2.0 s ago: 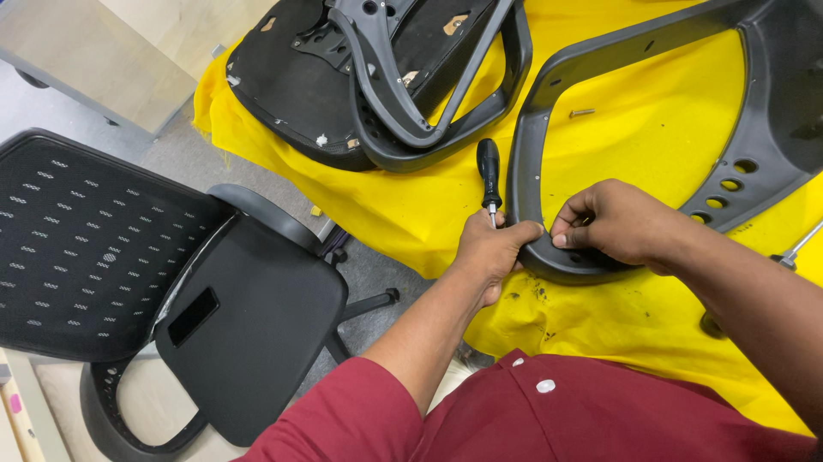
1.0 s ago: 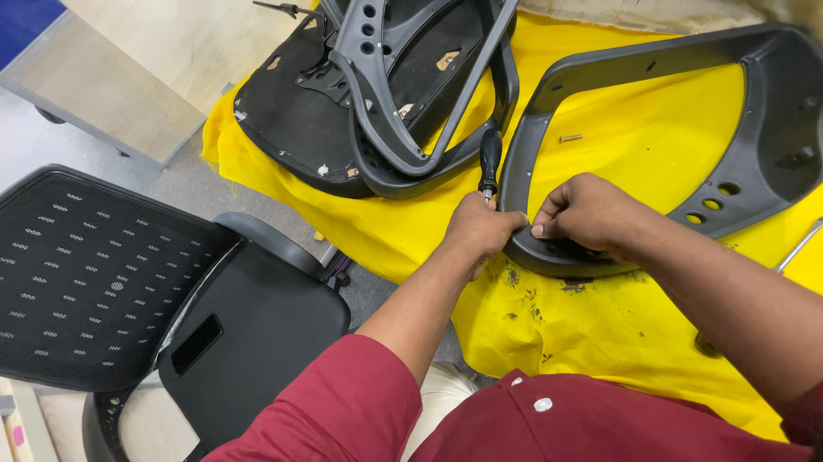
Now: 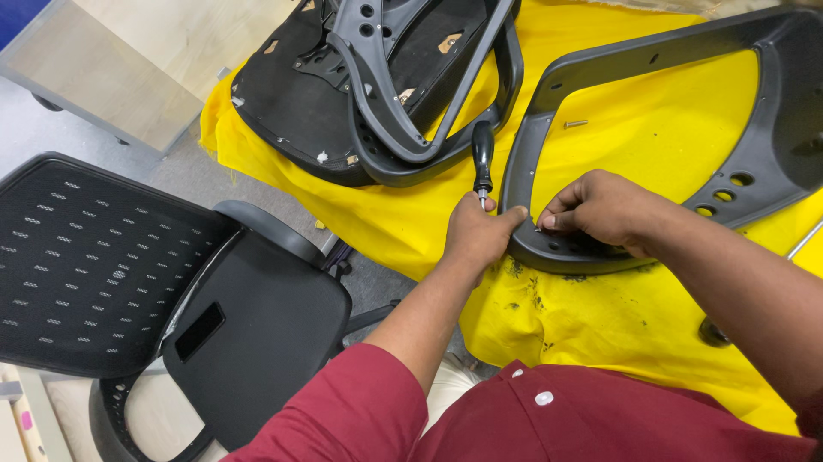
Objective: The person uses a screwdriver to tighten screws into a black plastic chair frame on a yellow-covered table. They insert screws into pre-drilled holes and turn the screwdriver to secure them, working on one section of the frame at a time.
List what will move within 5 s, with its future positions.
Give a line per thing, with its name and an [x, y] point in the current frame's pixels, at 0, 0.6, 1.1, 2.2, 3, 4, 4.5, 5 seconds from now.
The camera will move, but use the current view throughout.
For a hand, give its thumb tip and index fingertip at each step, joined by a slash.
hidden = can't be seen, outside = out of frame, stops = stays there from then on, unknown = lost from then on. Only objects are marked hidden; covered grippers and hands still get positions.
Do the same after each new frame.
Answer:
black-handled screwdriver: [482, 177] [554, 170] [650, 140] [644, 160] [632, 162] [639, 158] [636, 161] [631, 160]
left hand: [524, 212]/[489, 214] [546, 203]/[527, 214] [535, 227]/[533, 224] [532, 240]/[531, 235] [527, 236]/[517, 209] [536, 238]/[533, 232] [537, 237]/[535, 232] [536, 235]/[507, 194]
right hand: [544, 223]/[541, 227] [571, 152]/[575, 117] [664, 111]/[730, 48] [652, 135]/[720, 81] [639, 144]/[703, 82] [648, 139]/[711, 81] [638, 145]/[701, 82] [661, 142]/[699, 75]

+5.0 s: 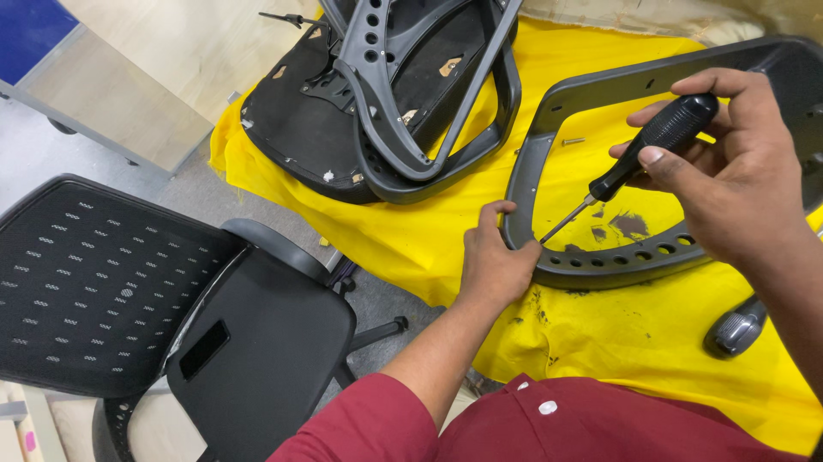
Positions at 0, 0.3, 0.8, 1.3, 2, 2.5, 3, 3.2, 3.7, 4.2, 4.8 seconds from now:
black-handled screwdriver: [624, 171] [626, 170] [623, 171] [621, 168] [616, 184] [600, 186] [595, 189] [592, 191] [586, 190] [587, 187] [586, 199]
left hand: [536, 244]/[508, 205] [534, 239]/[520, 231] [531, 240]/[516, 229] [529, 238]/[511, 229] [528, 237]/[506, 229] [530, 235]/[513, 226] stops
right hand: [652, 153]/[684, 91] [653, 154]/[693, 91] [649, 156]/[690, 92] [672, 135]/[676, 73] [645, 160]/[695, 128] [628, 167]/[648, 138] [620, 176]/[640, 146] [620, 181]/[636, 155] [616, 180]/[628, 166] [604, 183]/[623, 155] [588, 212]/[617, 171]

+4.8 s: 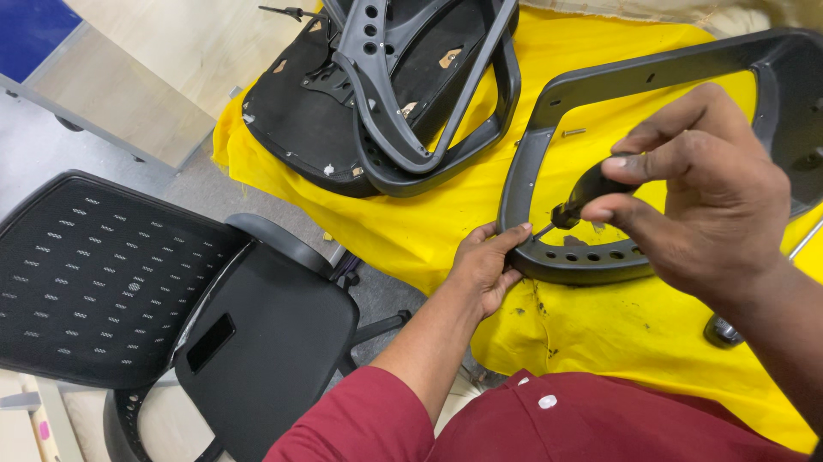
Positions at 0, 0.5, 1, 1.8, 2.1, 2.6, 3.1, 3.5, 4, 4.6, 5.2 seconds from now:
black-handled screwdriver: [583, 198] [549, 213] [548, 200] [583, 190] [571, 192] [562, 195] [555, 203] [562, 199] [556, 198] [559, 181] [559, 189]
left hand: [525, 228]/[511, 224] [528, 230]/[510, 223] [526, 229]/[510, 223] [527, 229]/[508, 222] [528, 218]/[518, 192] [549, 226]/[559, 204] [555, 231]/[548, 184] [565, 229]/[561, 200] [543, 226]/[547, 189] [565, 218]/[541, 190] [541, 215]/[548, 188]
right hand: [585, 210]/[613, 169] [575, 217]/[556, 194] [572, 198]/[575, 169] [570, 188]/[627, 159] [596, 182]/[607, 163] [554, 203]/[580, 168] [572, 208]/[559, 182] [548, 209]/[580, 165] [584, 191]/[565, 164] [577, 169]/[579, 137] [562, 205]/[579, 162]

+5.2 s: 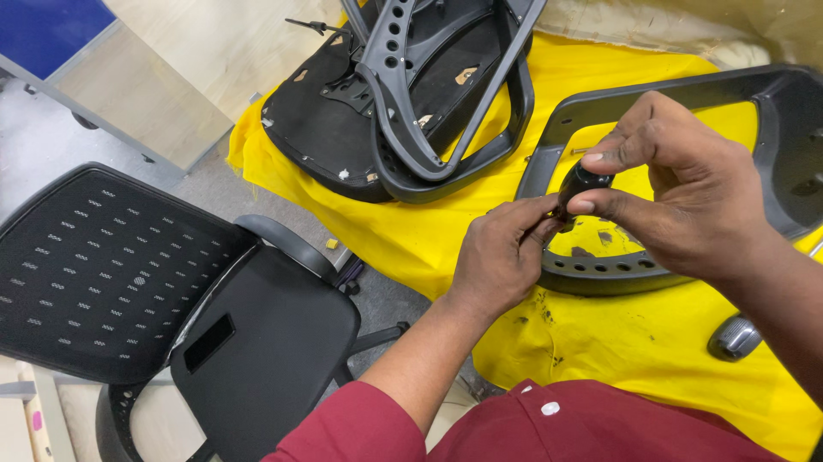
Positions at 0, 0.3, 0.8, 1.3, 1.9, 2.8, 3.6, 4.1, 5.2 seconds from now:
black-handled screwdriver: [574, 195] [580, 193] [586, 202] [580, 199] [583, 199] [584, 202] [602, 186] [608, 186] [636, 169]
left hand: [554, 220]/[563, 195] [536, 219]/[525, 197] [518, 236]/[518, 237] [529, 239]/[514, 232] [526, 243]/[512, 236] [524, 243]/[509, 237] [528, 243]/[513, 234] [531, 241]/[517, 237] [544, 236]/[535, 239]
right hand: [577, 209]/[596, 168] [613, 174]/[616, 157] [613, 173]/[629, 169] [596, 199]/[613, 165] [612, 189]/[628, 162] [606, 188]/[639, 167] [629, 162]/[669, 122] [638, 159]/[680, 124] [683, 144]/[733, 104]

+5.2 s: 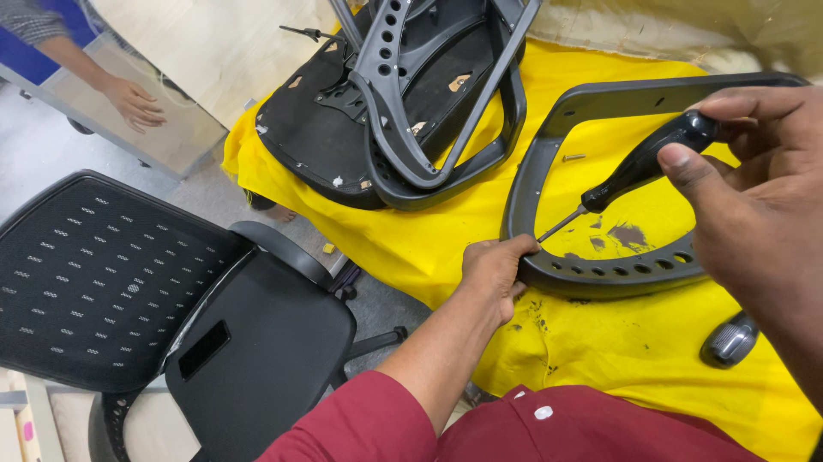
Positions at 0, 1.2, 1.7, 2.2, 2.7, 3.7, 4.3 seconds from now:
black-handled screwdriver: [622, 178] [608, 195] [607, 194] [607, 191] [605, 193] [592, 193] [575, 195]
black plastic armrest frame: [529, 186] [523, 192] [521, 188] [522, 188] [522, 189] [516, 190] [514, 195]
left hand: [536, 243]/[527, 245] [526, 250]/[522, 246] [517, 244]/[515, 240] [518, 243]/[517, 241] [517, 244]/[517, 241] [523, 246]/[515, 241] [522, 252]/[511, 246]
right hand: [668, 153]/[716, 114] [649, 169]/[689, 133] [654, 167]/[692, 133] [655, 167]/[692, 134] [649, 168]/[687, 130] [624, 172]/[651, 142] [621, 171]/[625, 139]

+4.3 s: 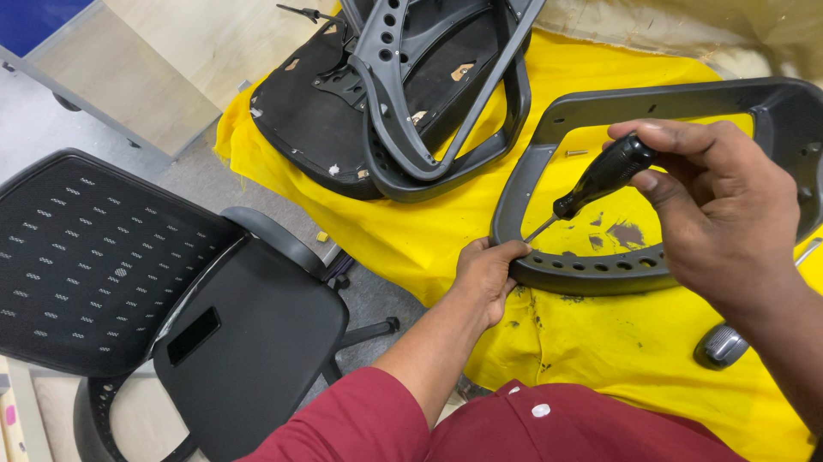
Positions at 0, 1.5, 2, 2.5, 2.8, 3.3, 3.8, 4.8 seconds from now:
black-handled screwdriver: [589, 189] [579, 193] stops
left hand: [525, 246]/[515, 240] [538, 252]/[512, 243] [537, 252]/[513, 244] [537, 252]/[512, 243] [536, 250]/[510, 243] [539, 251]/[514, 245] [539, 250]/[512, 240] [543, 245]/[518, 237]
right hand: [638, 166]/[645, 133] [608, 178]/[611, 137] [595, 180]/[611, 136] [595, 191]/[598, 149] [596, 175]/[618, 147] [605, 188]/[604, 145] [594, 178]/[615, 142] [605, 195]/[602, 153]

